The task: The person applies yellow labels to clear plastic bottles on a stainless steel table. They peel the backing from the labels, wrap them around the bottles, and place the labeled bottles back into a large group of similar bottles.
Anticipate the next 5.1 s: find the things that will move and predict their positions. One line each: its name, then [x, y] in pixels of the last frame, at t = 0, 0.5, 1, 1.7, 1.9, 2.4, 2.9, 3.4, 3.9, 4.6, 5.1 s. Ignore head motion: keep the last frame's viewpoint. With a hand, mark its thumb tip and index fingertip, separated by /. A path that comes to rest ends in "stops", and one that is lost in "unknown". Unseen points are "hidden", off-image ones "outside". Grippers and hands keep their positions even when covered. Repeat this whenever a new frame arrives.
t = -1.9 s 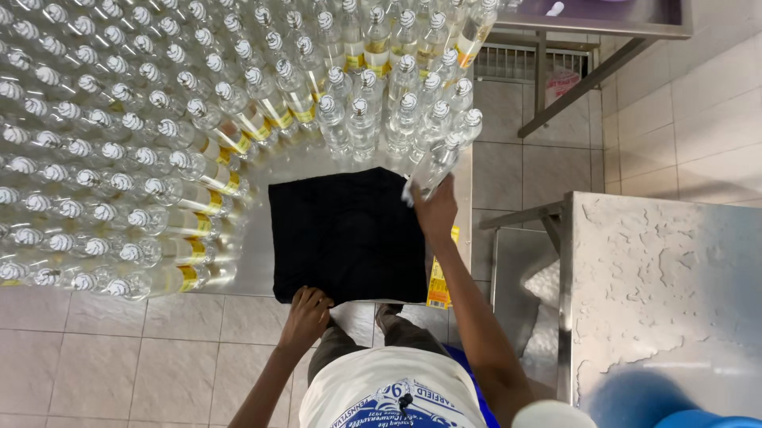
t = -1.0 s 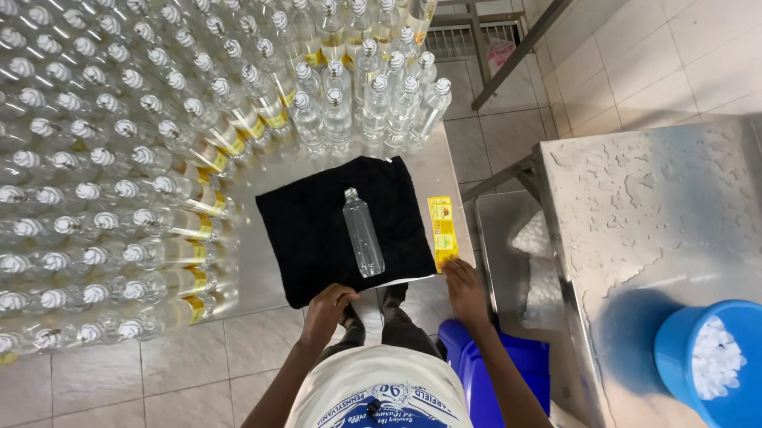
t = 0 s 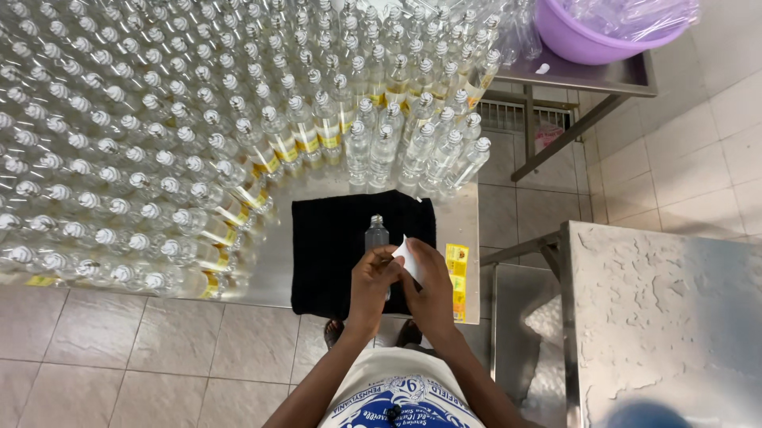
yellow label: [407, 258] [449, 257] [451, 260] [414, 268] [387, 262] [358, 272] [355, 262] [415, 284] [450, 277] [431, 277] [406, 280]
left hand: [401, 256]/[402, 252] [445, 246]/[445, 241] [444, 251]/[445, 248] [414, 254]/[419, 248] [398, 261]/[401, 254] [362, 270]/[367, 263] [296, 247]/[298, 243] [401, 263]/[407, 257] [448, 276]/[449, 267] [422, 267]/[426, 258] [392, 257]/[389, 235]
right hand: [400, 267]/[408, 240] [443, 261]/[448, 235] [450, 264]/[452, 239] [427, 255]/[422, 244] [407, 258]/[402, 245] [376, 264]/[371, 255] [385, 285]/[388, 279] [422, 270]/[430, 262] [447, 283]/[450, 255] [444, 266]/[437, 258] [468, 270]/[456, 266]

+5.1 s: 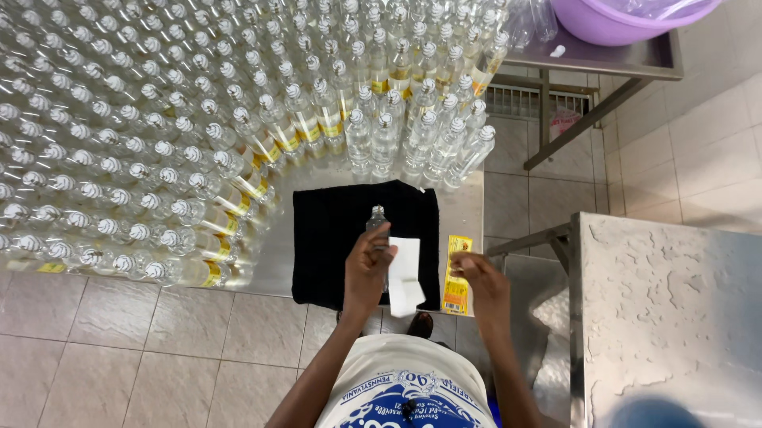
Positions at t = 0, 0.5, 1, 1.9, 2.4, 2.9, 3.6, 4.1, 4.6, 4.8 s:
clear plastic bottle: [377, 233] [377, 233] [377, 233] [377, 233] [377, 233] [377, 233] [377, 233] [377, 233] [377, 233] [340, 246]
yellow label: [404, 271] [422, 270] [459, 287] [571, 263] [450, 251] [386, 266] [379, 270] [379, 270] [375, 270] [358, 270]
left hand: [388, 248]/[386, 225] [418, 291]/[414, 256] [457, 268]/[471, 269] [420, 201]/[410, 187] [444, 266]/[439, 253] [370, 264]/[373, 265] [368, 266]/[364, 273] [367, 265]/[364, 274] [368, 273]/[362, 284] [334, 278]/[311, 272]
right hand: [466, 262]/[455, 258] [437, 263]/[434, 261] [463, 283]/[458, 278] [592, 273]/[585, 272] [446, 259]/[442, 254] [404, 272]/[403, 278] [390, 264]/[392, 276] [388, 264]/[392, 275] [365, 278]/[388, 268] [346, 283]/[364, 265]

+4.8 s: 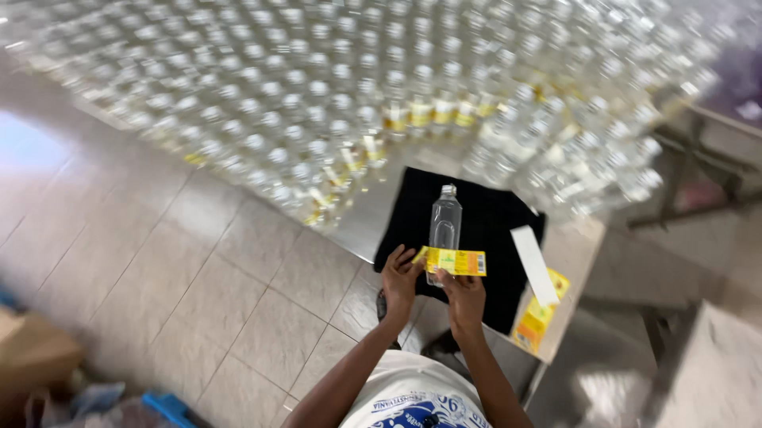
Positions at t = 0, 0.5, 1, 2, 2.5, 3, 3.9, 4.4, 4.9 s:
clear plastic bottle: [444, 233] [386, 248] [403, 279] [420, 154] [404, 133] hidden hidden hidden hidden
clear plastic bottle: [619, 194] [619, 194] [619, 194] [619, 194] [619, 194] [619, 194] [477, 256] stops
yellow label: [450, 262] [417, 272] [427, 296] [414, 166] [402, 144] hidden hidden hidden hidden
yellow label: hidden hidden hidden hidden hidden hidden [555, 307] [555, 307] [597, 344]
left hand: [426, 260]/[404, 245] [410, 275]/[400, 262] [441, 296]/[412, 273] [391, 229]/[366, 204] [359, 248]/[352, 230] [448, 254]/[447, 237] [455, 291]/[460, 280] [504, 295]/[515, 291] [542, 277]/[545, 255]
right hand: [436, 270]/[456, 259] [406, 291]/[417, 266] [431, 318]/[442, 280] [406, 166]/[429, 148] [401, 167]/[423, 140] [603, 196]/[647, 185] [489, 265]/[505, 255] [528, 349]/[529, 338] [615, 372]/[612, 365]

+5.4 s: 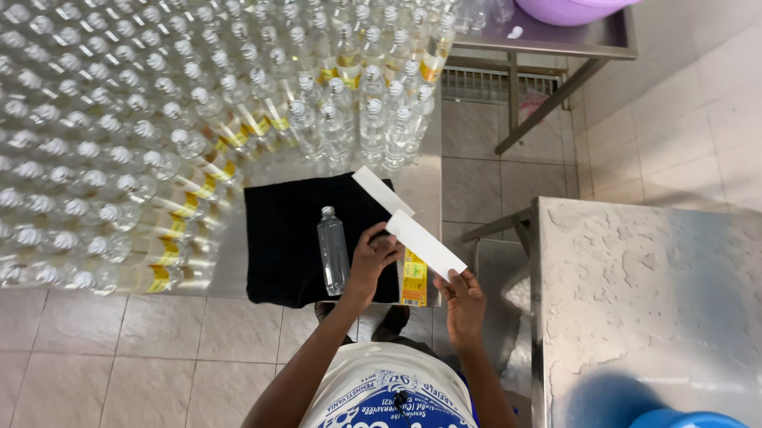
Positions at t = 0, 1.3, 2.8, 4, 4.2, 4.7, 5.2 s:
yellow label: [426, 246] [313, 259] [340, 250] [369, 261] [395, 245] [495, 225] [396, 236]
white backing strip: hidden hidden hidden hidden [370, 239] [363, 194] [365, 197]
left hand: [391, 238]/[386, 226] [296, 252]/[302, 246] [307, 246]/[309, 240] [353, 238]/[370, 230] [358, 221]/[372, 218] [363, 180]/[333, 174] [382, 247]/[379, 235]
right hand: [451, 273]/[452, 267] [302, 264]/[305, 245] [391, 265]/[385, 273] [370, 250]/[362, 245] [407, 244]/[402, 242] [512, 230]/[508, 234] [379, 244]/[377, 233]

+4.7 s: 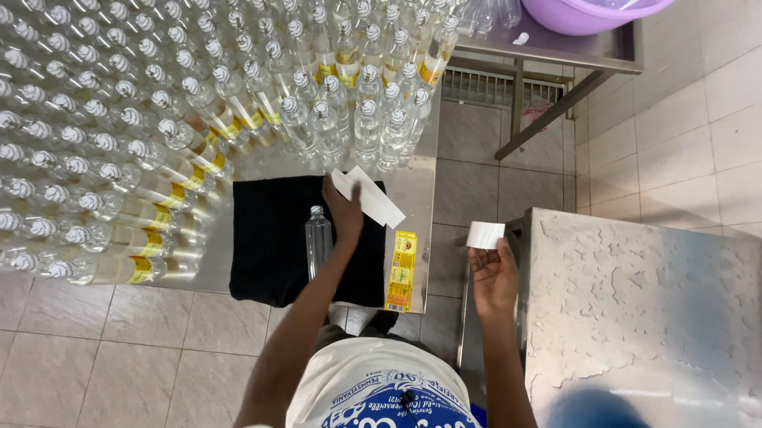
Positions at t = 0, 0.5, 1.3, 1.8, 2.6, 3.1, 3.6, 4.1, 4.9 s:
clear plastic bottle: [318, 245] [318, 245] [318, 245] [318, 245] [318, 245] [318, 245] [271, 245] [228, 268] [251, 140]
yellow label: [486, 235] [384, 242] [318, 272] [322, 271] [323, 272] [328, 270] [305, 266] [260, 276] [251, 154]
left hand: [356, 182]/[326, 173] [369, 252]/[367, 240] [305, 268]/[311, 288] [313, 267]/[311, 283] [313, 271]/[311, 282] [313, 274]/[306, 271] [298, 264]/[290, 252] [272, 286]/[253, 247] [248, 295]/[243, 269]
right hand: [503, 242]/[498, 246] [366, 250]/[365, 238] [333, 269]/[339, 275] [333, 268]/[341, 273] [334, 270]/[340, 273] [315, 277]/[341, 268] [292, 294]/[322, 261] [259, 295]/[266, 257] [239, 164]/[270, 138]

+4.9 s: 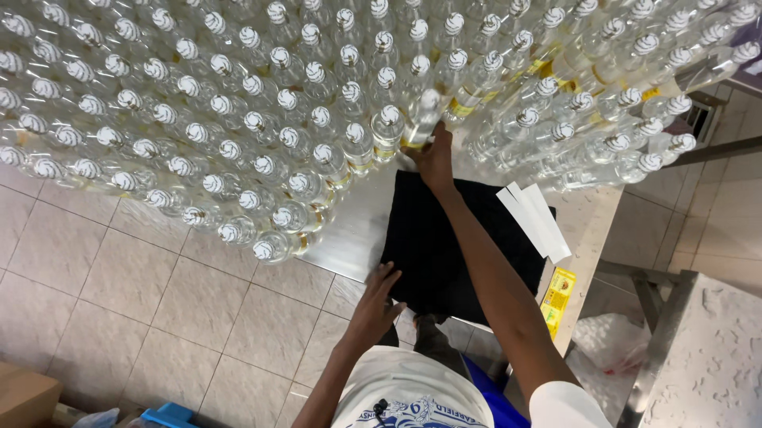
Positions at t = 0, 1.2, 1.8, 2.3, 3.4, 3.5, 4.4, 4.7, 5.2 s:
clear plastic bottle: [601, 174] [500, 274] [481, 281] stops
yellow label: [555, 303] [555, 303] [555, 303] [552, 324] [486, 319] [478, 319] [505, 325] [536, 316] [588, 334]
left hand: [407, 303]/[401, 272] [457, 320]/[456, 299] [483, 329]/[486, 313] [532, 331]/[519, 305] [477, 315]/[484, 308] [476, 312]/[485, 307] [523, 314]/[531, 295] [497, 316]/[496, 300] [603, 355]/[605, 326]
right hand: [402, 147]/[438, 123] [497, 274]/[510, 270] [526, 352]/[539, 329] [609, 371]/[601, 361] [486, 334]/[496, 313] [489, 328]/[496, 309] [551, 331]/[552, 313] [587, 332]/[583, 328] [633, 357]/[625, 345]

